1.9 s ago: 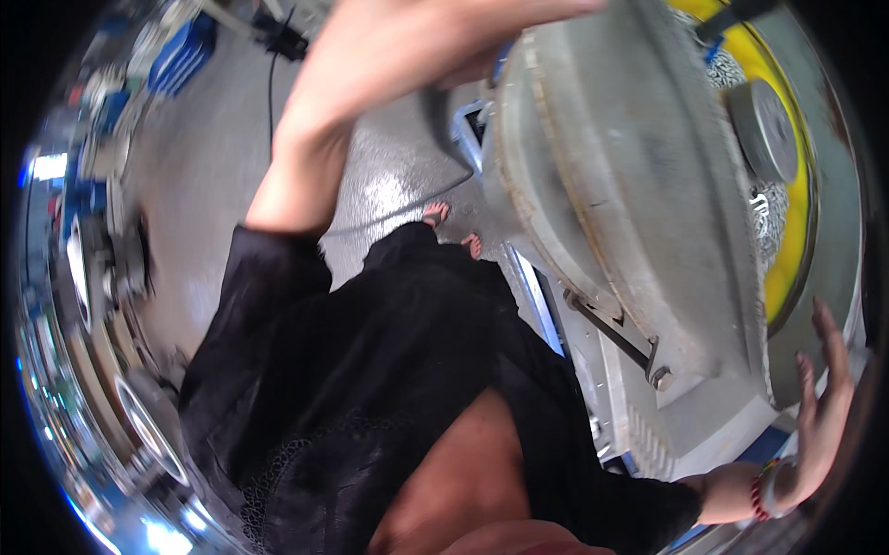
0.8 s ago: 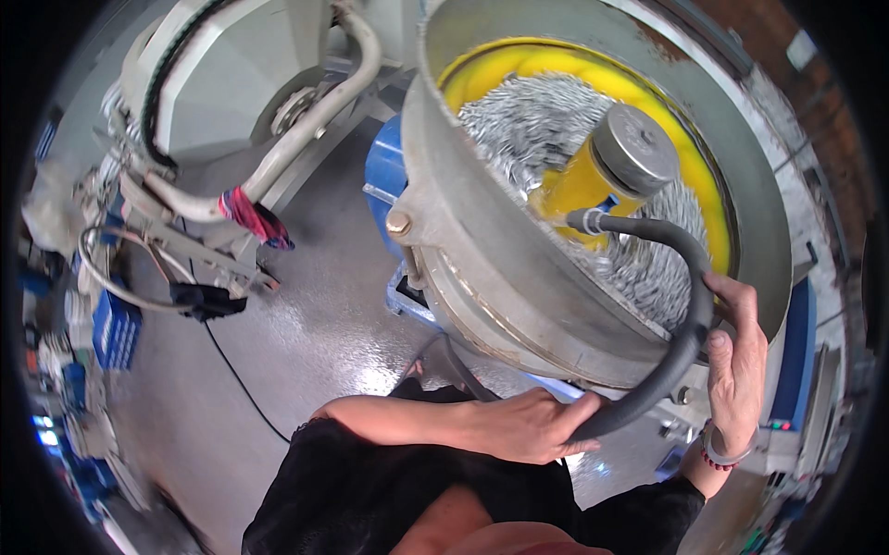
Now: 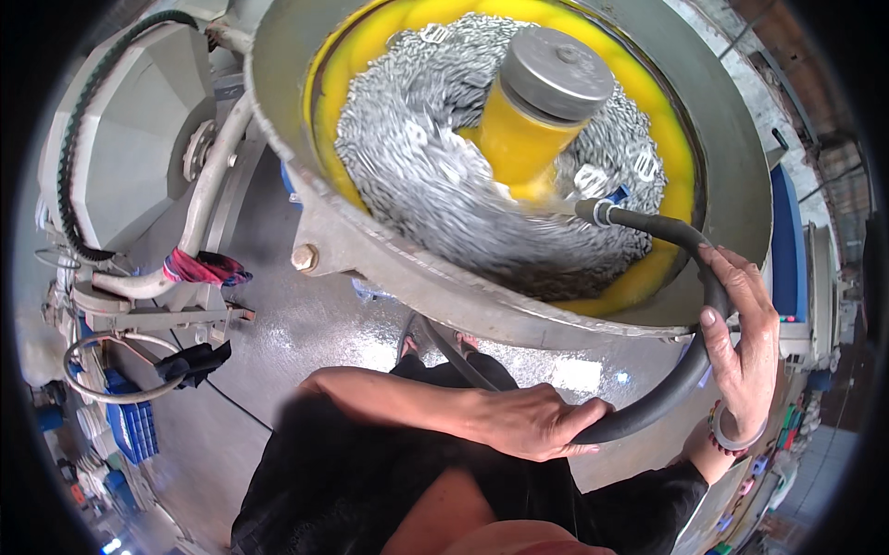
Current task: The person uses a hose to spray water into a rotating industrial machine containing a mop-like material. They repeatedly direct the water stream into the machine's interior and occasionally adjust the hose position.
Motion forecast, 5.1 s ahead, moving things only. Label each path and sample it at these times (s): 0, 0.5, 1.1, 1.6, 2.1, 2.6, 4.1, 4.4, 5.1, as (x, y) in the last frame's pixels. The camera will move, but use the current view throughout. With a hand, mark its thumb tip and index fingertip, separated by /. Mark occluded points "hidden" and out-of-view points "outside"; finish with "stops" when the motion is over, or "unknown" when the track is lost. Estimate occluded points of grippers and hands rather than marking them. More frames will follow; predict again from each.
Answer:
dark gray water hose with blue valve: (699, 355) (666, 316) (656, 328) (627, 436) (458, 361) (695, 457) (567, 349) (429, 502) (429, 366)
left hand: (583, 451)/(598, 417) (574, 441)/(573, 400) (361, 374)/(379, 353) (354, 293)/(362, 290) (374, 268)/(380, 267) (357, 209)/(371, 218) (577, 389)/(530, 330) (501, 475)/(419, 457) (524, 387)/(407, 294)
right hand: (696, 321)/(711, 250) (636, 297)/(660, 192) (666, 291)/(670, 180) (702, 312)/(715, 209) (703, 377)/(738, 308) (804, 367)/(829, 311) (655, 242)/(634, 215) (776, 280)/(812, 220) (813, 184)/(802, 143)

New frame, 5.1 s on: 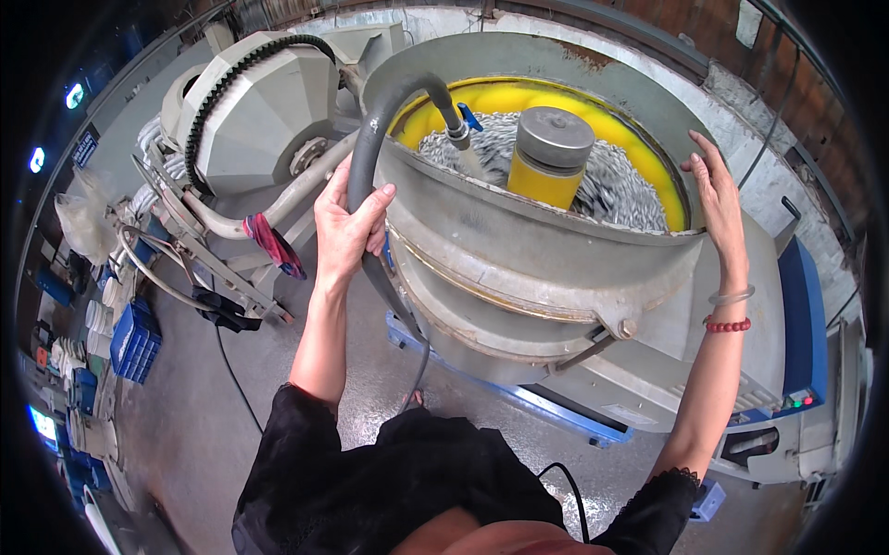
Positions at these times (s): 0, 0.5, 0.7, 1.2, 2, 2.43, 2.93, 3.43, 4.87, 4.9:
dark gray water hose with blue valve: (364, 160) (372, 137) (379, 129) (376, 130) (374, 130) (393, 124) (409, 119) (412, 118) (364, 120) (364, 121)
left hand: (392, 187)/(370, 146) (383, 147)/(378, 129) (383, 131)/(394, 141) (386, 133)/(391, 142) (387, 130)/(391, 132) (405, 131)/(404, 127) (419, 138)/(411, 135) (420, 138)/(413, 126) (359, 125)/(375, 145) (358, 125)/(375, 145)
right hand: (695, 154)/(690, 134) (702, 154)/(685, 150) (703, 154)/(683, 155) (679, 178)/(677, 175) (662, 187)/(664, 182) (672, 195)/(673, 190) (661, 199)/(663, 186) unknown

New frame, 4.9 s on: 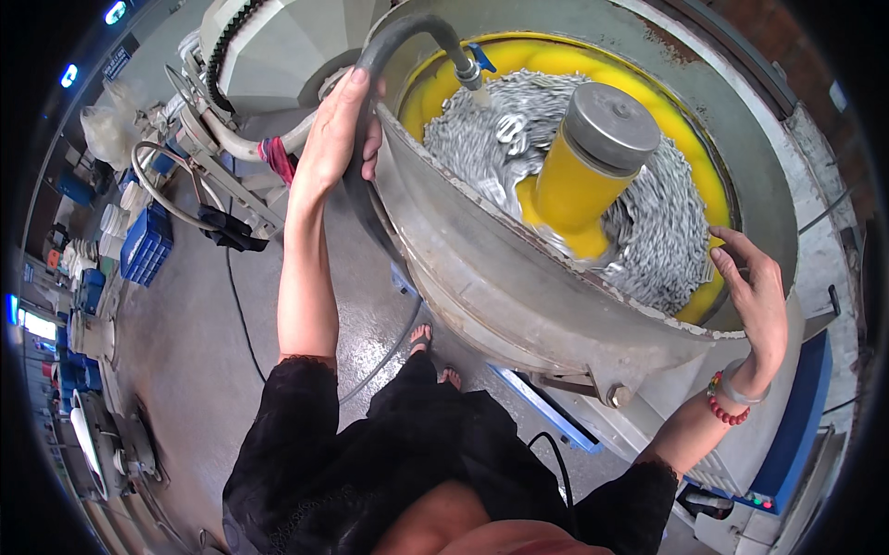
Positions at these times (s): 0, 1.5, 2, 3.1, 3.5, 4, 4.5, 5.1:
dark gray water hose with blue valve: (371, 61) (381, 56) (426, 59) (408, 64) (411, 59) (444, 56) (381, 60) (374, 65)
left hand: (358, 67)/(386, 91) (370, 65)/(394, 89) (414, 66)/(426, 86) (403, 72)/(417, 88) (403, 69)/(414, 84) (443, 70)/(448, 76) (372, 69)/(394, 94) (362, 74)/(388, 94)
right hand: (716, 251)/(720, 234) (735, 241)/(758, 194) (738, 245)/(744, 215) (647, 172)/(650, 150) (640, 166)/(641, 149) (695, 191)/(692, 178) (724, 245)/(725, 232) (722, 247)/(722, 233)

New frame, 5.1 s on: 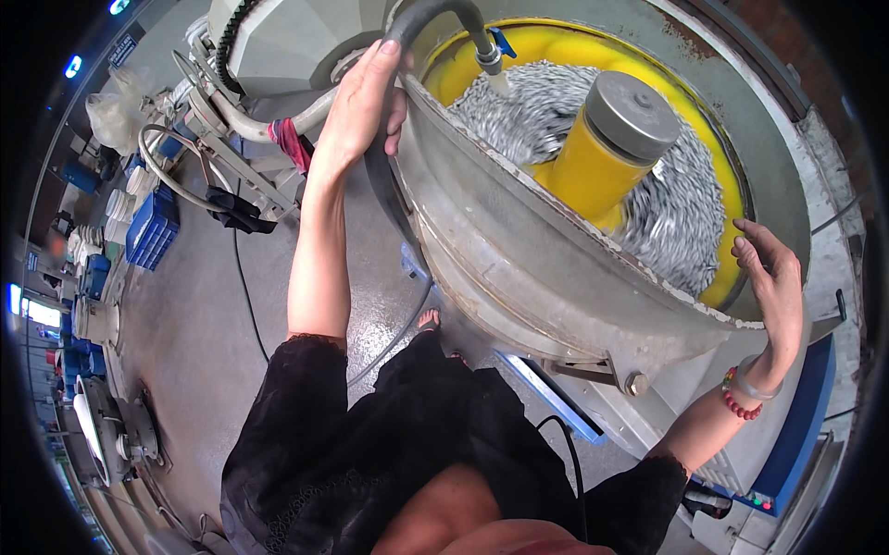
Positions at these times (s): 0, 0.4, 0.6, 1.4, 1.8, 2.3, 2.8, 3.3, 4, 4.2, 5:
dark gray water hose with blue valve: (400, 35) (388, 39) (387, 37) (392, 40) (399, 35) (397, 35) (395, 36) (394, 36) (394, 36) (380, 42) (399, 43)
left hand: (388, 42)/(413, 65) (377, 42)/(404, 67) (377, 43)/(407, 65) (384, 42)/(406, 75) (388, 40)/(410, 72) (387, 44)/(411, 65) (384, 40)/(410, 65) (382, 43)/(409, 63) (381, 42)/(407, 68) (368, 51)/(395, 72) (389, 45)/(415, 70)
right hand: (739, 240)/(739, 227) (737, 234)/(748, 204) (738, 236)/(755, 198) (734, 236)/(743, 202) (736, 239)/(745, 207) (736, 236)/(751, 198) (739, 236)/(754, 198) (738, 236)/(751, 199) (745, 239)/(758, 201) (739, 238)/(754, 201) (749, 250)/(761, 214)

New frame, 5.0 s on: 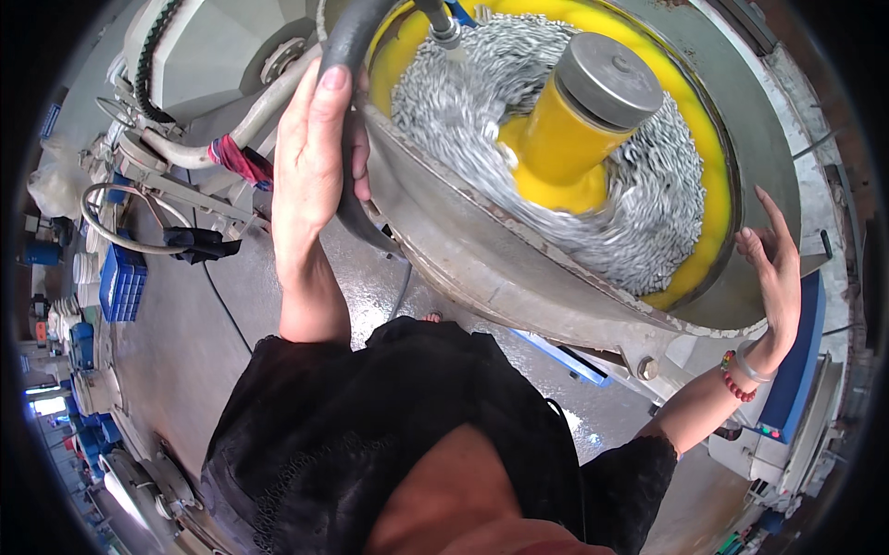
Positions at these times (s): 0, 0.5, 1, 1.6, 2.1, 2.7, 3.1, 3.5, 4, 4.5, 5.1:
left hand: (331, 63)/(369, 80) (335, 60)/(369, 65) (334, 57)/(371, 77) (333, 55)/(371, 75) (355, 64)/(379, 87) (314, 61)/(353, 79) (327, 60)/(364, 83) stops
right hand: (746, 229)/(757, 190) (746, 229)/(757, 189) (743, 230)/(754, 190) (743, 231)/(754, 189) (736, 242)/(738, 204) (733, 237)/(736, 206) (735, 235)/(749, 189) (739, 235)/(751, 189) (739, 229)/(750, 186) (741, 230)/(753, 189) (746, 234)/(757, 192)

